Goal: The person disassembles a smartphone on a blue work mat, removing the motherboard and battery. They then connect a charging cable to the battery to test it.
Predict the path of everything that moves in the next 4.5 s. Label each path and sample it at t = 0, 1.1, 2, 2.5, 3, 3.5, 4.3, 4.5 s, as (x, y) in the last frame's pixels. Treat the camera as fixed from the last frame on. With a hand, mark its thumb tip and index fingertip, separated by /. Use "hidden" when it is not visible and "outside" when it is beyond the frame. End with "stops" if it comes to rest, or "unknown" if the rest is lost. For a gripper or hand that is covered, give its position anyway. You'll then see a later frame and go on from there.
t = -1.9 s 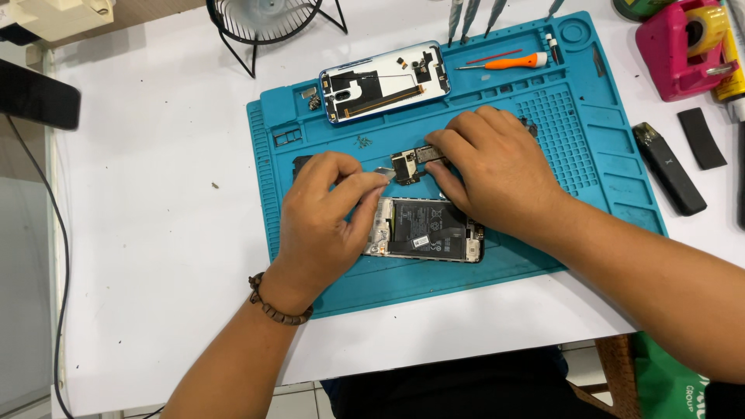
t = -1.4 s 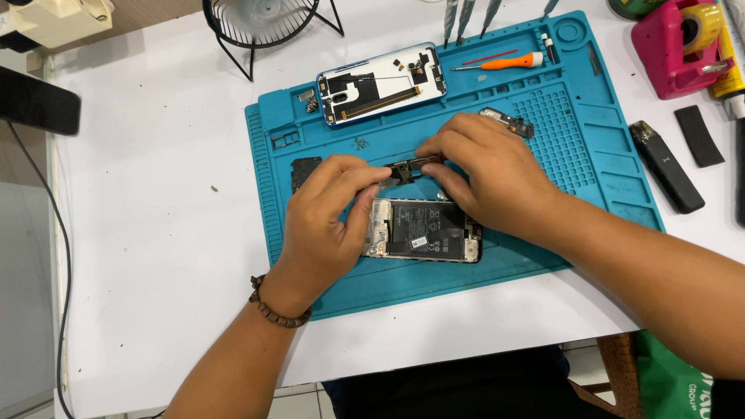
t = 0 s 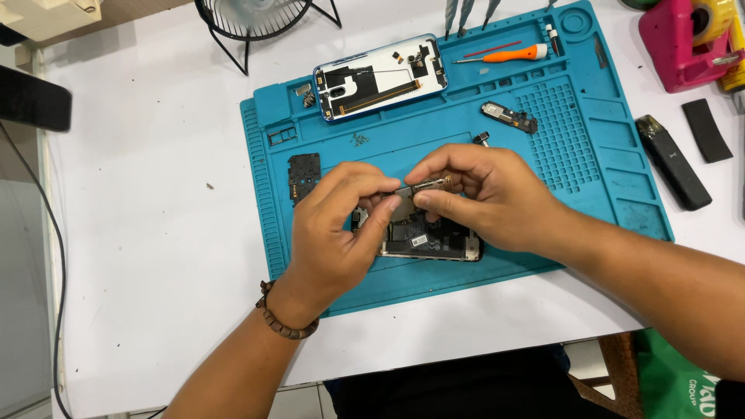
phone motherboard: (419, 193) (424, 196) (421, 203) (422, 203) (420, 200) (420, 201) (418, 194) (439, 140)
left hand: (394, 197)/(398, 186) (413, 215)/(388, 233) (409, 213)/(391, 231) (409, 217)/(397, 228) (408, 216)/(389, 232) (401, 216)/(400, 222) (396, 210)/(401, 201) (370, 196)/(373, 160)
right hand: (419, 198)/(407, 182) (425, 191)/(422, 186) (422, 202)/(412, 199) (426, 200)/(424, 198) (428, 198)/(422, 195) (430, 201)/(425, 197) (425, 198)/(421, 191) (449, 143)/(440, 135)

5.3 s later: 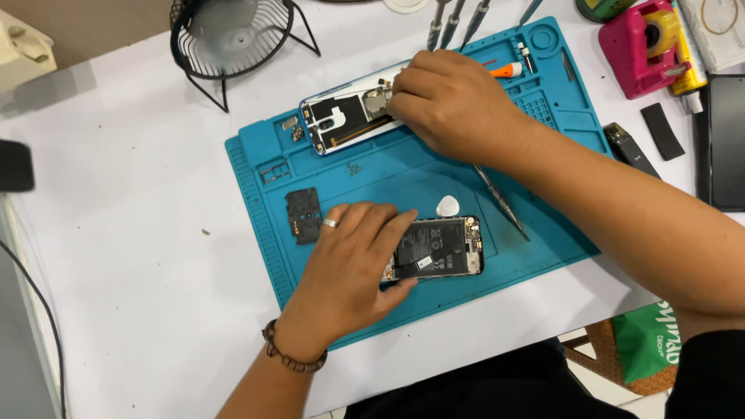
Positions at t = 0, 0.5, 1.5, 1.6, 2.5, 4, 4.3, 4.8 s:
phone motherboard: (384, 100) (400, 98) stops
phone frame with screen: (417, 249) (419, 244) (355, 208) (357, 209) (346, 217) (351, 212) stops
black phone battery: (430, 248) (433, 242) (362, 222) (364, 223) (355, 232) stops
thin prying pick: (448, 207) (448, 207) (445, 212) (438, 212) (400, 216) hidden hidden hidden
left hand: (416, 280)/(413, 213) (415, 278)/(412, 212) (364, 220)/(324, 161) (370, 217)/(331, 160) (367, 224)/(333, 181) (370, 224)/(333, 186) (372, 224)/(337, 186) (373, 225)/(338, 182)
right hand: (391, 95)/(398, 105) (457, 158)/(457, 148) (457, 209)/(456, 186) (451, 225)/(453, 202) (409, 221)/(408, 207) (395, 220)/(400, 236) (397, 223)/(406, 241) (398, 217)/(407, 244)

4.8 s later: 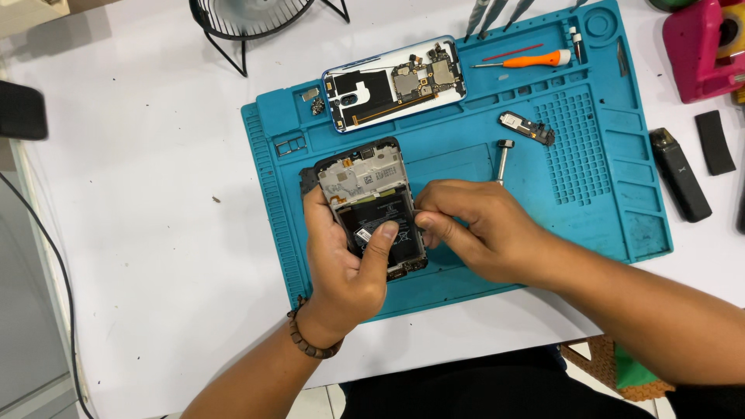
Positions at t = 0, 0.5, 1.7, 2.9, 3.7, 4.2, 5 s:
phone frame with screen: (370, 209) (372, 212) (374, 214) (377, 215) (383, 210) (383, 198) (391, 209)
black phone battery: (377, 227) (379, 228) (379, 230) (381, 233) (383, 246) (392, 233) (479, 154)
left hand: (393, 219)/(356, 173) (394, 221)/(359, 175) (394, 224)/(363, 174) (415, 238)/(369, 174) (399, 235)/(369, 167) (368, 228)/(365, 156) (387, 207)/(371, 161)
right hand: (419, 209)/(427, 237) (417, 215)/(427, 243) (417, 216)/(427, 248) (416, 227)/(426, 251) (411, 242)/(416, 245) (434, 222)/(402, 221) (496, 151)/(492, 161)

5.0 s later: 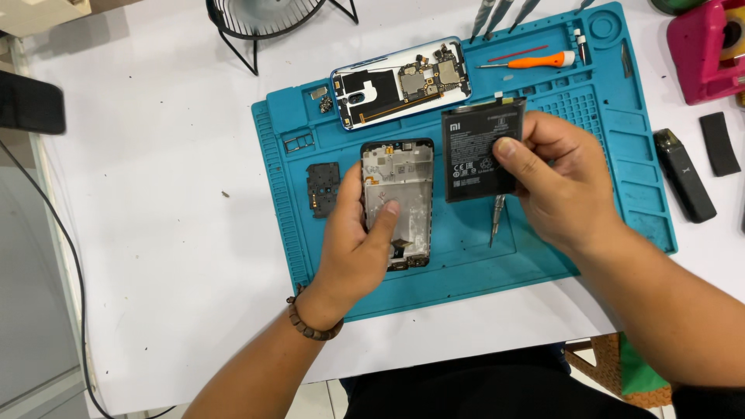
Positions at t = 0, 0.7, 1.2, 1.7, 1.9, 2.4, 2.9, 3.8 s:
black phone battery: (483, 150) (452, 201) (426, 224) (422, 225) (419, 219) (413, 226) (402, 236) (410, 238)
thin prying pick: hidden hidden hidden hidden hidden (467, 192) (431, 214) (431, 220)
left hand: (393, 201)/(378, 157) (393, 204)/(382, 176) (422, 235)/(427, 224) (413, 232)/(421, 220) (405, 229)/(420, 209) (403, 218)/(410, 220) (408, 218)/(407, 217) (400, 221)/(413, 206)
right hand: (500, 147)/(496, 158) (464, 185)/(464, 201) (444, 218)/(454, 233) (468, 158)/(459, 152) (478, 157)/(455, 143) (465, 195)/(470, 192) (441, 220)/(443, 217) (440, 220)/(443, 224)

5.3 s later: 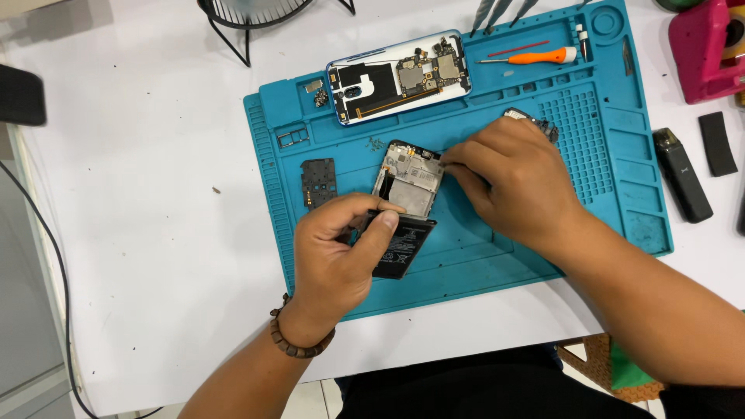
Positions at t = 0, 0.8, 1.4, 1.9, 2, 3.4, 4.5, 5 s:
black phone battery: (398, 247) (404, 249) (409, 250) (408, 244) (408, 245) (669, 208) outside outside
thin prying pick: (447, 163) (633, 220) stops
left hand: (391, 214)/(399, 215) (393, 221)/(403, 230) (402, 221)/(414, 218) (400, 215)/(403, 196) (403, 215)/(403, 200) (640, 202)/(643, 158) outside outside
right hand: (450, 162)/(448, 158) (438, 219)/(439, 230) (437, 222)/(428, 221) (438, 221)/(431, 218) (437, 221)/(429, 218) outside unknown

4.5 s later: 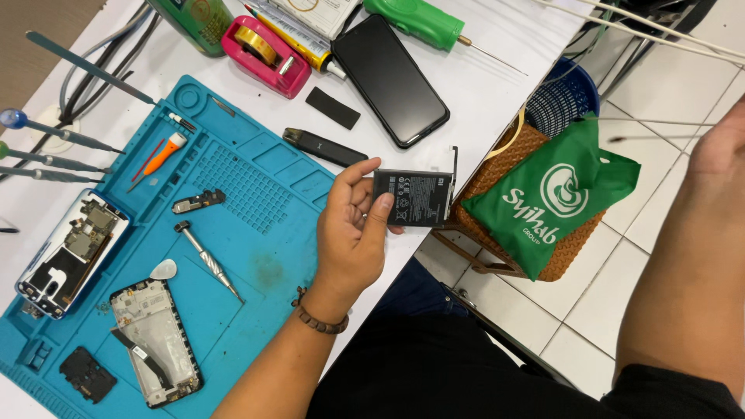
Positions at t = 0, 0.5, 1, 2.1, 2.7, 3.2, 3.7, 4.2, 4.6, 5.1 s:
black phone battery: (412, 198) (423, 202) (424, 205) (385, 195) stops
white charging cable with red and black clips: hidden hidden hidden (492, 169) (475, 188) (466, 207) (464, 203) (459, 206) stops
left hand: (388, 198)/(379, 165) (397, 198)/(391, 165) (400, 204)/(393, 169) (354, 191)/(347, 160) stops

